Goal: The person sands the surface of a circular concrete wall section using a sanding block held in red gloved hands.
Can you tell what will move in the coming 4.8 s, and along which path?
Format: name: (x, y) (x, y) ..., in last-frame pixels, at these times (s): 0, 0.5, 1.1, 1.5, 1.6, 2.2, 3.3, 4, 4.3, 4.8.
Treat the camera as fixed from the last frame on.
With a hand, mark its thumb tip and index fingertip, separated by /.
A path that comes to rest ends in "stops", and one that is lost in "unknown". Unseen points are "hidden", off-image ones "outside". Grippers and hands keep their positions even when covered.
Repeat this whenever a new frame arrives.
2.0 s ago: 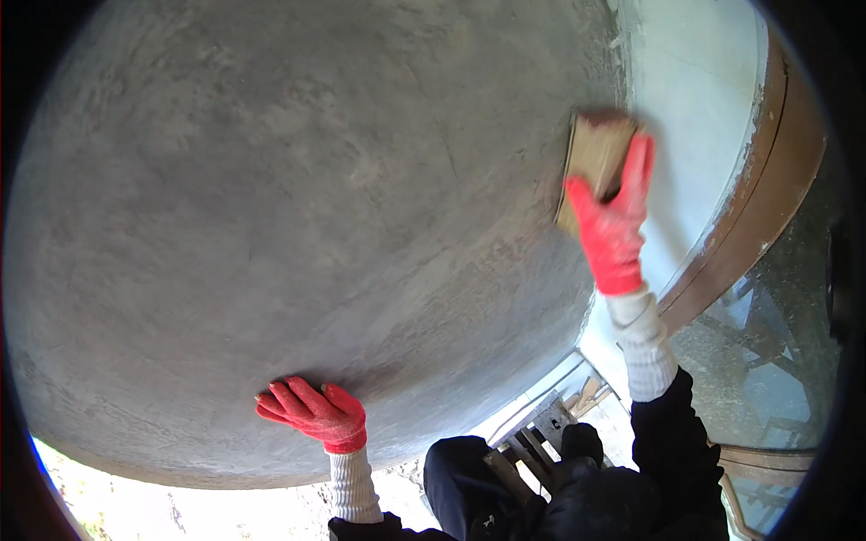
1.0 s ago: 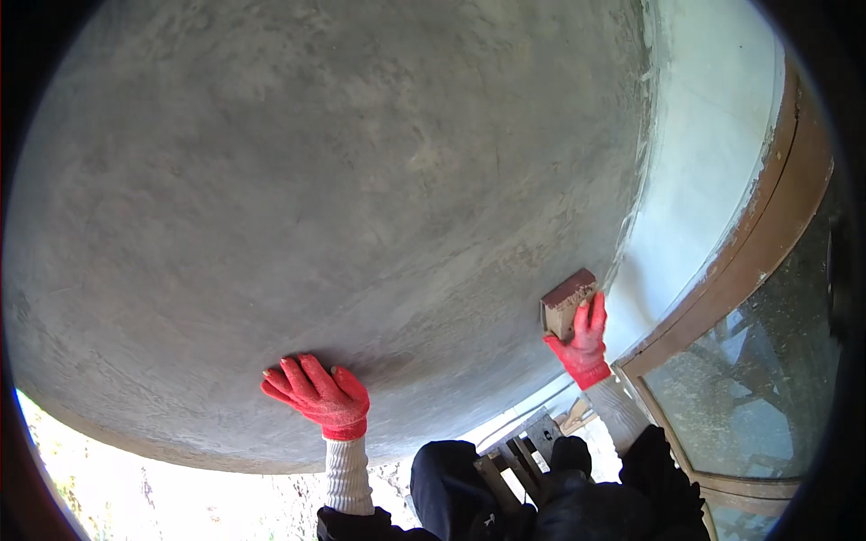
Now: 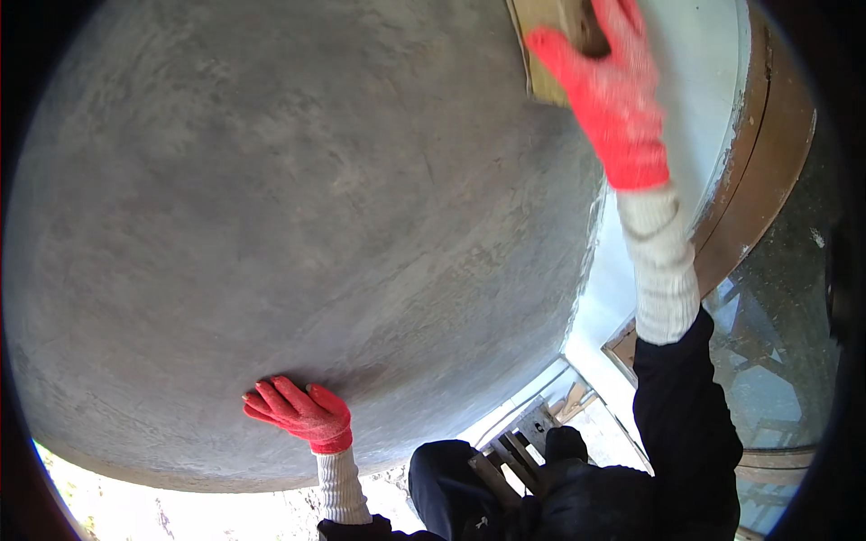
wooden sanding block: (555, 34) (552, 207) (545, 270) (385, 371) (504, 236) (546, 220) (543, 266) (516, 298) (510, 299) (504, 308)
left hand: (308, 382)/(271, 370) (308, 382)/(271, 370) (317, 381)/(279, 369) (304, 395)/(258, 376) (245, 407)/(201, 390) (224, 376)/(183, 358) (246, 363)/(199, 349) (248, 359)/(198, 349) unknown
right hand: (536, 66)/outside (536, 230)/(588, 173) (521, 289)/(571, 258) (399, 372)/(383, 371) (477, 268)/(516, 230) (508, 238)/(566, 203) (529, 267)/(579, 249) (484, 314)/(544, 292) (489, 311)/(545, 284) (476, 324)/(520, 293)

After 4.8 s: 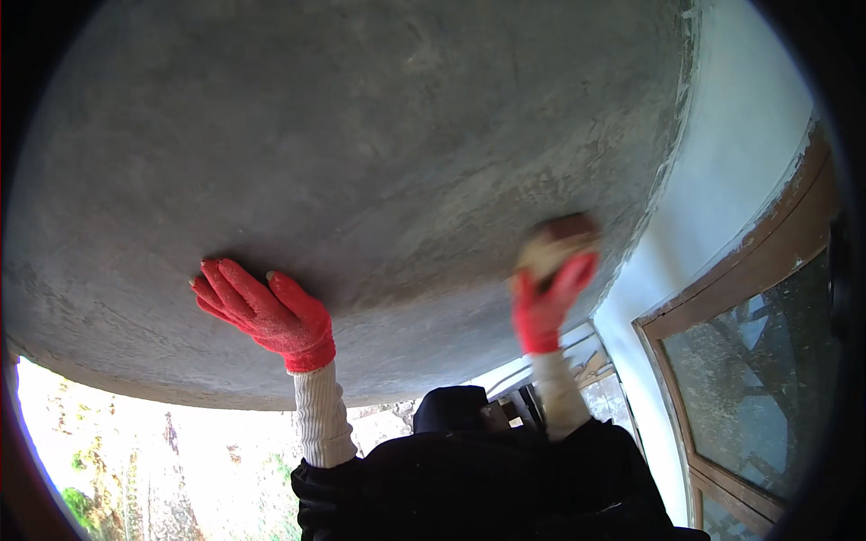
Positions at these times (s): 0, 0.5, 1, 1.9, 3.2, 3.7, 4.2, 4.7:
wooden sanding block: (555, 252) (536, 266) (566, 226) (588, 141) (464, 279) (533, 264) (529, 273) (545, 252)
left hand: (272, 268)/(216, 253) (272, 270)/(223, 251) (273, 276)/(222, 259) (289, 271)/(232, 256) (346, 300)/(293, 281) (371, 290)/(304, 281) (379, 308)/(319, 299) (399, 306)/(336, 285)
right hand: (523, 263)/(574, 240) (501, 291)/(548, 264) (542, 239)/(607, 213) (545, 186)/(597, 122) (470, 300)/(477, 285) (513, 283)/(571, 251) (499, 290)/(551, 273) (517, 279)/(563, 255)

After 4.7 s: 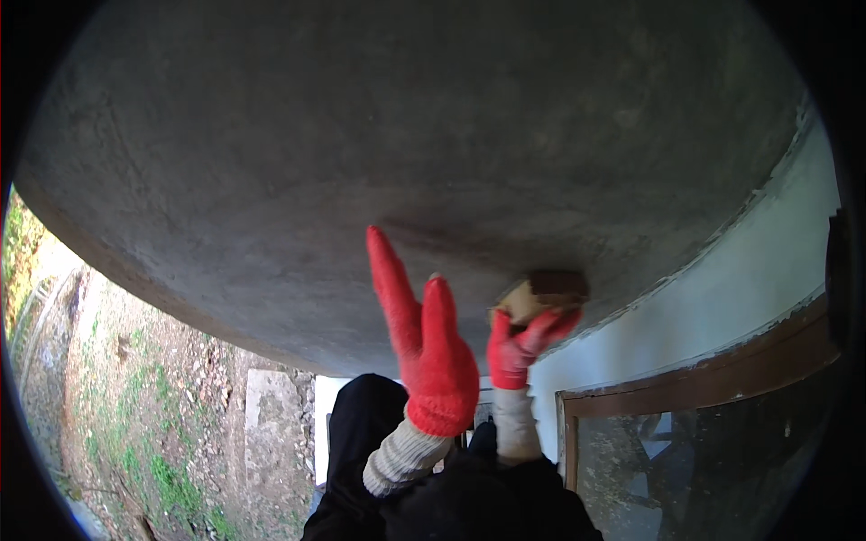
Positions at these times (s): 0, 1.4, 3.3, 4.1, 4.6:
wooden sanding block: (541, 296) (377, 296) (176, 226) (80, 143) (169, 262)
left hand: (440, 284)/(373, 233) (277, 378)/(235, 342) (232, 372)/(207, 353) (121, 139)/(62, 175) (197, 252)/(147, 264)
right hand: (501, 308)/(560, 305) (382, 318)/(346, 320) (202, 245)/(173, 241) (253, 83)/(217, 42) (320, 124)/(291, 83)

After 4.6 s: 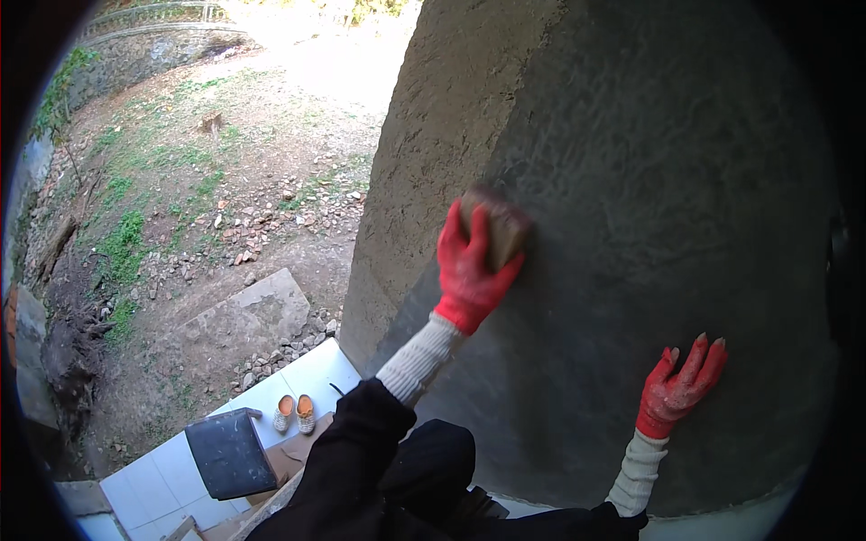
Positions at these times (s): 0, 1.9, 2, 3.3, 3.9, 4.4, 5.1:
wooden sanding block: (492, 230) (490, 259) (477, 281) (601, 312) (620, 368) (613, 364) (673, 468)
left hand: (517, 256)/(479, 204) (510, 281)/(488, 231) (497, 306)/(478, 263) (598, 332)/(598, 293) (612, 391)/(624, 348) (560, 366)/(575, 330) (570, 376)/(595, 347)
right hand: (684, 346)/(706, 330) (689, 351)/(710, 332) (690, 350)/(710, 332) (639, 455)/(670, 440) (557, 433)/(608, 425) (580, 395)/(629, 389) (646, 458)/(677, 483)

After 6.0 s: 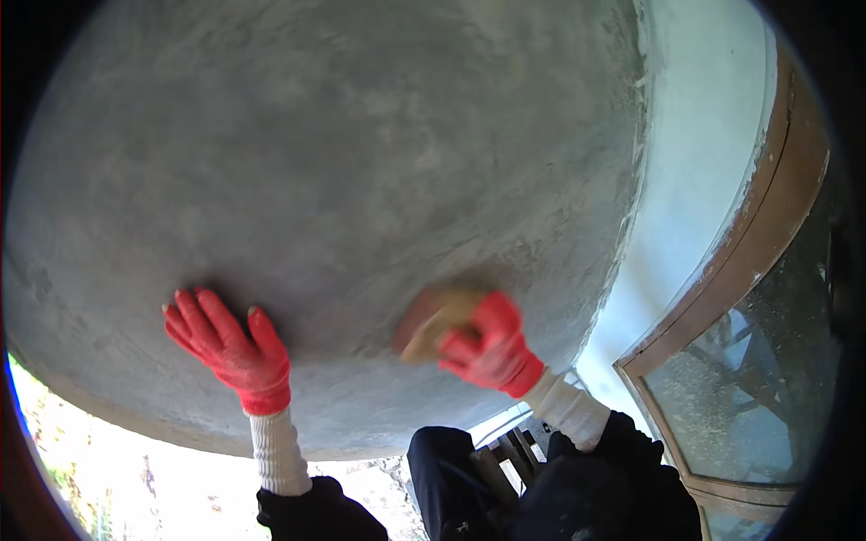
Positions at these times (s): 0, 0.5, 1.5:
wooden sanding block: (444, 322) (485, 298) (500, 310)
left hand: (247, 306)/(199, 283) (219, 316)/(179, 287) (210, 315)/(171, 284)
right hand: (456, 335)/(476, 295) (477, 333)/(497, 298) (494, 318)/(538, 289)

